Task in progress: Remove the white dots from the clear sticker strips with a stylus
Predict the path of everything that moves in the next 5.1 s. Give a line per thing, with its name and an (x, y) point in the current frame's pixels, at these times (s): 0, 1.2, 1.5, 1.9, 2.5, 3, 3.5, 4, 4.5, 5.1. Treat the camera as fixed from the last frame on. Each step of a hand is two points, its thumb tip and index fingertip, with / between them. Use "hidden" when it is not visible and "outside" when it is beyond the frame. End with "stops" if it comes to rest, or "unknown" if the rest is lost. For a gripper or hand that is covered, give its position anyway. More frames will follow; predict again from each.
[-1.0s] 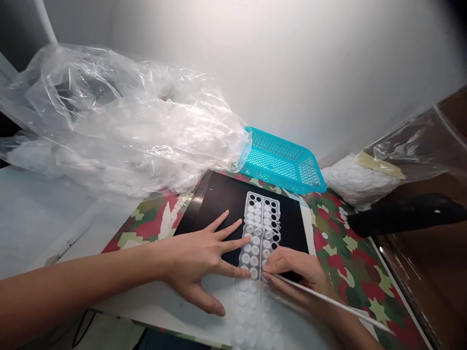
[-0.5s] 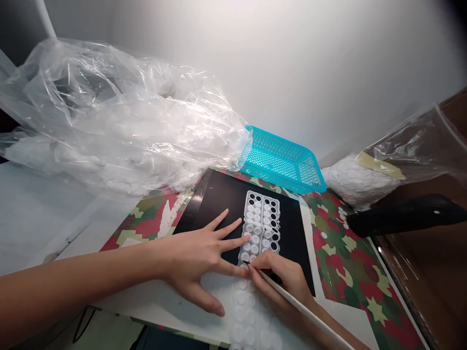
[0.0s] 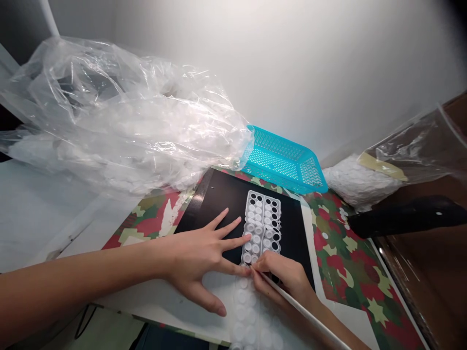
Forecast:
white stylus: (301, 308) (297, 311) (297, 312) (324, 295) (312, 318) (310, 316) (307, 314) (333, 318) (330, 320) (321, 323)
left hand: (219, 321)/(256, 275) (218, 322)/(255, 276) (217, 323)/(255, 275) (223, 318)/(254, 276) (231, 333)/(265, 282) (232, 330)/(264, 283) unknown
right hand: (258, 271)/(259, 283) (260, 275)/(247, 274) (261, 268)/(248, 262) (271, 264)/(268, 265) (272, 281)/(261, 280) (267, 286)/(257, 279) (271, 271)/(262, 263) (284, 284)/(278, 282) (283, 286)/(274, 283) (286, 281)/(273, 272)

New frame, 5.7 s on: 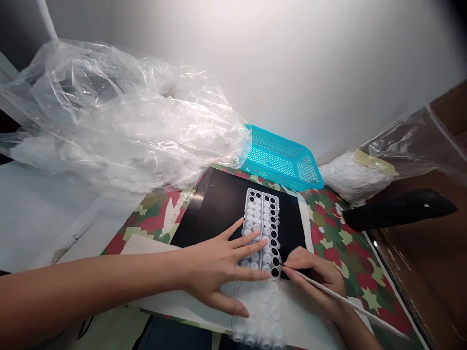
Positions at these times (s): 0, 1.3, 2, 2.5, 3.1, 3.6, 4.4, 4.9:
white stylus: (339, 298) (319, 256) (305, 265) (299, 295) (311, 276) (314, 283) (324, 279) (332, 261)
left hand: (244, 322)/(273, 277) (235, 297)/(262, 260) (235, 294)/(261, 262) (235, 299)/(260, 264) (235, 299)/(261, 262) (244, 295)/(264, 261) (241, 298)/(265, 260) (259, 281)/(261, 263)
right hand: (288, 268)/(286, 270) (276, 237)/(276, 237) (264, 254)/(260, 255) (261, 259)/(250, 253) (268, 256)/(263, 254) (271, 261)/(264, 259) (279, 258)/(276, 258) (288, 243)/(289, 244)

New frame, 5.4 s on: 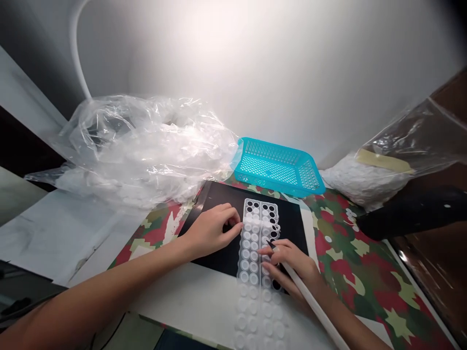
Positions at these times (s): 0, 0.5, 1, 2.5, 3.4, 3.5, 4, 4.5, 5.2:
white stylus: (308, 297) (295, 279) (282, 278) (287, 282) (350, 287) (345, 281) (327, 271) (325, 269) (328, 292)
clear sticker strip with white dots: (260, 272) (260, 263) (260, 263) (261, 266) stops
left hand: (241, 223)/(238, 227) (249, 249)/(249, 249) (253, 257)/(251, 252) (249, 248)/(250, 251) (258, 295)/(272, 263) (257, 304)/(274, 267) (258, 311)/(276, 272) stops
right hand: (270, 262)/(272, 269) (262, 255)/(269, 262) (264, 258)/(270, 265) (262, 252)/(270, 255) (296, 263)/(280, 256) (292, 258)/(285, 255) (277, 260)/(280, 272) (278, 261)/(277, 267) (281, 265)/(281, 269)

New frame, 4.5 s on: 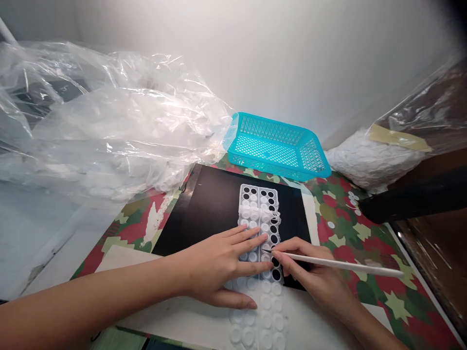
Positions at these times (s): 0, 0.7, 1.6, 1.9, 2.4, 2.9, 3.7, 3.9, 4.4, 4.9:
white stylus: (333, 263) (337, 291) (337, 299) (345, 289) (346, 269) (346, 274) (339, 286) (337, 290) (339, 307) (350, 290)
right hand: (279, 255)/(277, 260) (283, 260)/(281, 264) (286, 266)/(279, 272) (289, 267)/(283, 271) (292, 259)/(284, 267) (290, 255)/(280, 263) (281, 256)/(284, 265) (279, 257)/(282, 269) (279, 260)/(281, 274) (285, 260)/(283, 268)

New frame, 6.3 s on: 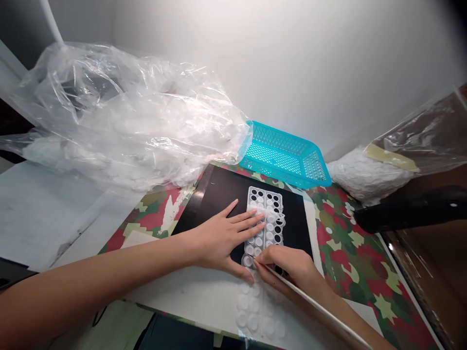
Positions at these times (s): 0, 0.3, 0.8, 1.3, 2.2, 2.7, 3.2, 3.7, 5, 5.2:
white stylus: (312, 302) (313, 298) (308, 288) (318, 293) (317, 266) (321, 275) (305, 291) (297, 295) (292, 293) (293, 293)
left hand: (254, 280)/(271, 226) (254, 284)/(273, 237) (232, 291)/(256, 263) unknown
right hand: (263, 263)/(265, 275) (262, 263)/(263, 272) (261, 259)/(260, 267) (264, 264)/(264, 273) (271, 261)/(264, 267) (269, 259)/(267, 268) (262, 259)/(261, 267) (262, 261)/(264, 276) (258, 255)/(253, 265) (258, 257)/(253, 265)

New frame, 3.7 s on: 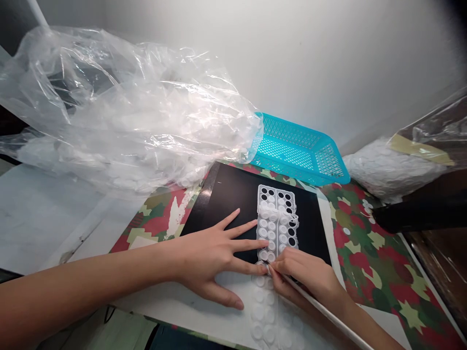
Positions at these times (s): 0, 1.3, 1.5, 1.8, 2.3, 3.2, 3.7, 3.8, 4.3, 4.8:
white stylus: (320, 308) (313, 305) (315, 305) (316, 309) (328, 323) (351, 273) (359, 241) (355, 238) (353, 235) (346, 299)
left hand: (240, 312)/(271, 272) (242, 311)/(267, 274) (242, 311)/(268, 273) (242, 312)/(269, 273) (242, 312)/(270, 273) (240, 313)/(269, 272) (241, 310)/(270, 273) (241, 309)/(270, 274) (242, 298)/(264, 272) (256, 244)/(251, 247)
right hand: (277, 268)/(280, 284) (272, 261)/(267, 272) (272, 263)/(268, 272) (281, 274)/(268, 276) (278, 273)/(265, 266) (290, 244)/(283, 240) (316, 220)/(313, 228) (315, 219)/(312, 227) (316, 215)/(313, 221) (290, 262)/(287, 255)

